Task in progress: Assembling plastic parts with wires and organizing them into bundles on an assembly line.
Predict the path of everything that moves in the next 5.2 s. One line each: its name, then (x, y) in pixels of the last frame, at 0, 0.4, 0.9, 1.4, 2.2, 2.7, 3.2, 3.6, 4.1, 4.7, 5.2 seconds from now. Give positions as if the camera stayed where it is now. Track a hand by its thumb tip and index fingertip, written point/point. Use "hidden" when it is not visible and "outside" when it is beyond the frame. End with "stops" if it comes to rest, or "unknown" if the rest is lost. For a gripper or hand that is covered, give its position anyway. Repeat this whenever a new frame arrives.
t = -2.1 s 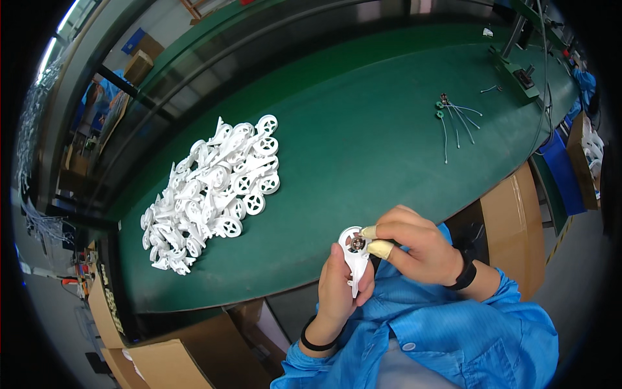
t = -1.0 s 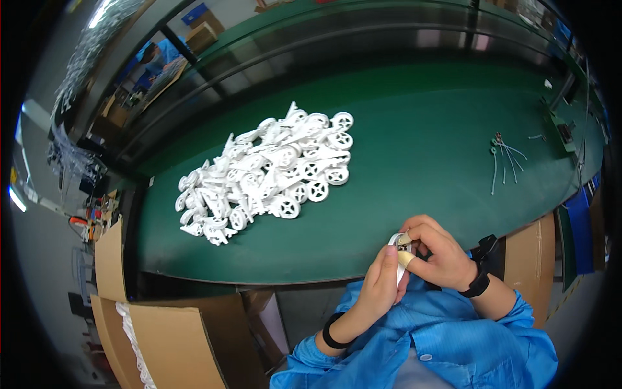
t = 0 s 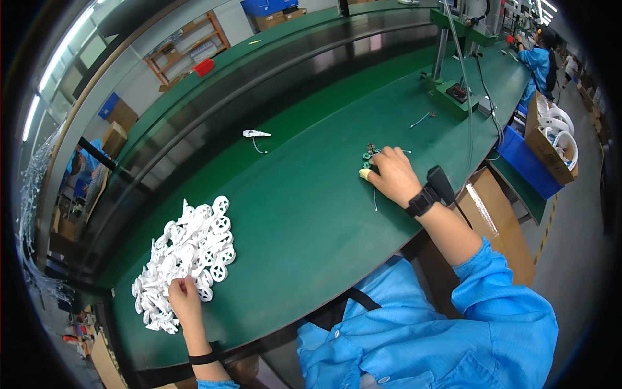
white plastic housing: hidden hidden (177, 267) (299, 282) (317, 284) (321, 281) (322, 277) (322, 279) (318, 279) (318, 283) (308, 292)
small circuit board with wire: (367, 165) (356, 179) (351, 217) (363, 249) (314, 284) (321, 283) (326, 278) (324, 281) (316, 279) (310, 284) (305, 289)
left hand: (188, 278)/(187, 285) (176, 275)/(175, 285) (174, 269)/(170, 263) (289, 279)/(294, 272) (305, 292)/(313, 267) (319, 295)/(314, 269) (320, 290)/(318, 266) (324, 290)/(318, 266) (318, 287)/(319, 268) (330, 292)/(317, 275) (291, 297)/(311, 275)
right hand: (370, 171)/(377, 164) (354, 185)/(357, 178) (358, 219)/(362, 206) (372, 258)/(379, 240) (332, 291)/(327, 281) (335, 284)/(329, 276) (341, 281)/(337, 272) (341, 283)/(334, 276) (338, 281)/(326, 275) (329, 290)/(325, 283) (327, 296)/(316, 284)

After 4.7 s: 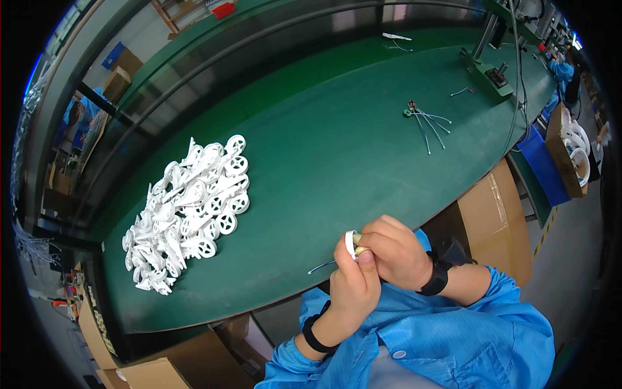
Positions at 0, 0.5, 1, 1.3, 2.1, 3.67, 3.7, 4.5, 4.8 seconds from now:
white plastic housing: (351, 243) (341, 251) (348, 256) (360, 263) (371, 262) (257, 263) (258, 245) (288, 30) (288, 30)
white plastic housing: hidden hidden hidden hidden hidden hidden hidden (210, 243) (263, 255)
left hand: (365, 254)/(349, 234) (323, 257)/(344, 232) (323, 248)/(350, 234) (320, 253)/(352, 245) (336, 259)/(359, 243) (296, 237)/(296, 215) (292, 234)/(290, 215) (220, 254)/(198, 236) (277, 265)/(251, 243)
right hand: (364, 252)/(363, 243) (362, 259)/(355, 244) (363, 264)/(357, 250) (362, 275)/(351, 262) (372, 266)/(363, 260) (319, 213)/(317, 205) (313, 199)/(313, 193) (414, 113)/(412, 103) (391, 143)/(383, 137)

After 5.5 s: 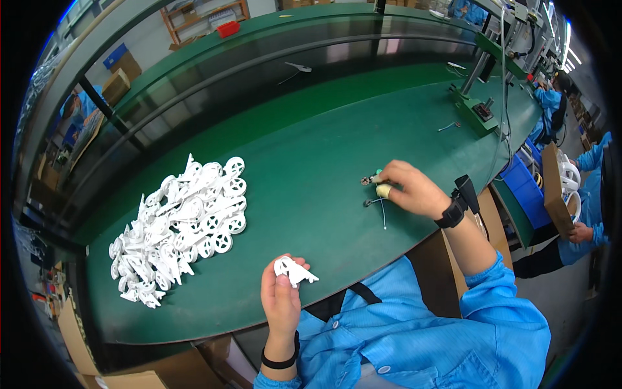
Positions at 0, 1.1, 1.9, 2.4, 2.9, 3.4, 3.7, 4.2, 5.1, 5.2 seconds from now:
white plastic housing: (292, 271) (304, 281) (319, 269) (314, 295) (314, 300) (321, 288) (320, 276) (303, 276) (292, 241) (318, 136)
small circuit board with wire: (377, 178) (381, 266) (341, 260) hidden hidden hidden hidden (318, 263) hidden hidden
left hand: (282, 275)/(286, 256) (286, 264)/(324, 252) (325, 270)/(329, 249) (348, 260)/(338, 236) (351, 263)/(332, 238) (361, 263)/(336, 236) (356, 261)/(336, 239) (293, 265)/(335, 251) (300, 239)/(303, 234) (277, 239)/(270, 227)
right hand: (385, 190)/(379, 177) (387, 268)/(382, 257) (347, 264)/(343, 257) (360, 248)/(357, 239) (359, 258)/(351, 248) (359, 260)/(360, 253) (355, 261)/(352, 254) (342, 266)/(329, 254) (316, 223)/(309, 211) (340, 143)/(337, 132)

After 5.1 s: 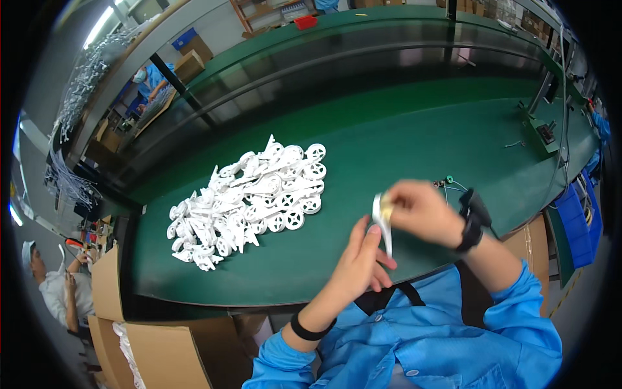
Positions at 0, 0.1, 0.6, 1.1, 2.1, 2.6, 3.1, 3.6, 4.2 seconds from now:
white plastic housing: (381, 218) (410, 133) (441, 104) stops
white plastic housing: hidden hidden (280, 155) (317, 198) (368, 245) (389, 250) (393, 250) (393, 257) (389, 260)
small circuit board with wire: hidden hidden hidden (454, 184) (424, 254) (393, 253) (395, 252) (393, 261) (387, 258)
left hand: (372, 227)/(373, 224) (352, 223)/(345, 212) (288, 162)/(276, 152) (302, 199)/(306, 199) (345, 248)/(368, 243) (378, 264)/(380, 238) (388, 267)/(386, 240) (391, 273)/(385, 248) (369, 263)/(392, 255)
right hand: (389, 215)/(384, 203) (421, 145)/(419, 134) (459, 184)/(457, 175) (456, 190)/(452, 178) (421, 262)/(426, 255) (401, 260)/(398, 250) (402, 258)/(400, 247) (407, 264)/(404, 258) (402, 271)/(398, 258)

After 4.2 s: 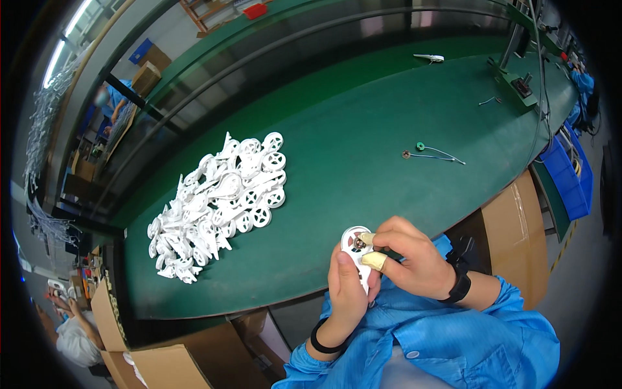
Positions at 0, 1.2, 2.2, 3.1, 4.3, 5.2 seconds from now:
white plastic housing: (358, 250) (355, 236) (434, 58) stops
small circuit board with wire: (361, 243) (347, 230) hidden hidden hidden hidden
white plastic housing: hidden hidden (226, 188) (309, 235) (347, 240) (340, 241)
small circuit board with wire: (420, 146) (420, 146) (408, 154) (393, 230) (356, 239) (345, 241)
left hand: (341, 252)/(367, 239) (329, 238)/(348, 232) (233, 191)/(222, 188) (334, 248)/(307, 222) (355, 258)/(342, 227) (340, 253)/(344, 234)
right hand: (380, 255)/(373, 242) (352, 236)/(353, 218) (414, 158)/(411, 152) (405, 237)/(399, 216) (364, 246)/(362, 236) (367, 240)/(355, 234)

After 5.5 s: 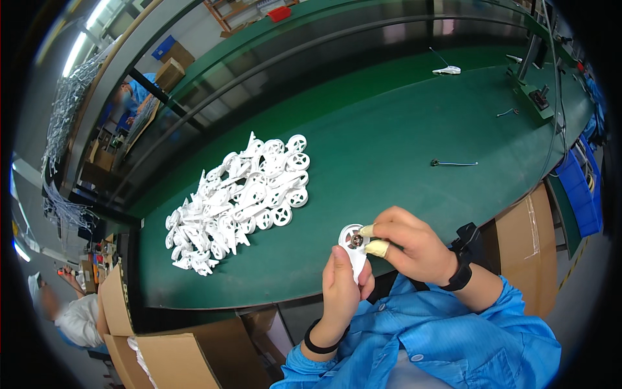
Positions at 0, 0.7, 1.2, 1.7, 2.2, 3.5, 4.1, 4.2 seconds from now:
white plastic housing: (354, 247) (342, 247) (356, 45) stops
white plastic housing: hidden hidden hidden (266, 167) (300, 189) (354, 260) (372, 258) (373, 258)
small circuit board with wire: (434, 162) (434, 162) (434, 162) (432, 170) (447, 186) (415, 236) (381, 252) (382, 253)
left hand: (332, 247)/(365, 245) (344, 246)/(362, 244) (270, 191)/(260, 185) (279, 168)/(258, 167) (302, 200)/(287, 171) (352, 284)/(341, 234) (389, 276)/(365, 234) (389, 277)/(366, 234)
right hand: (381, 243)/(370, 231) (364, 239)/(365, 224) (430, 133)/(428, 129) (433, 177)/(430, 168) (433, 204)/(432, 184) (420, 251)/(431, 227) (392, 257)/(384, 249) (393, 257)/(384, 249)

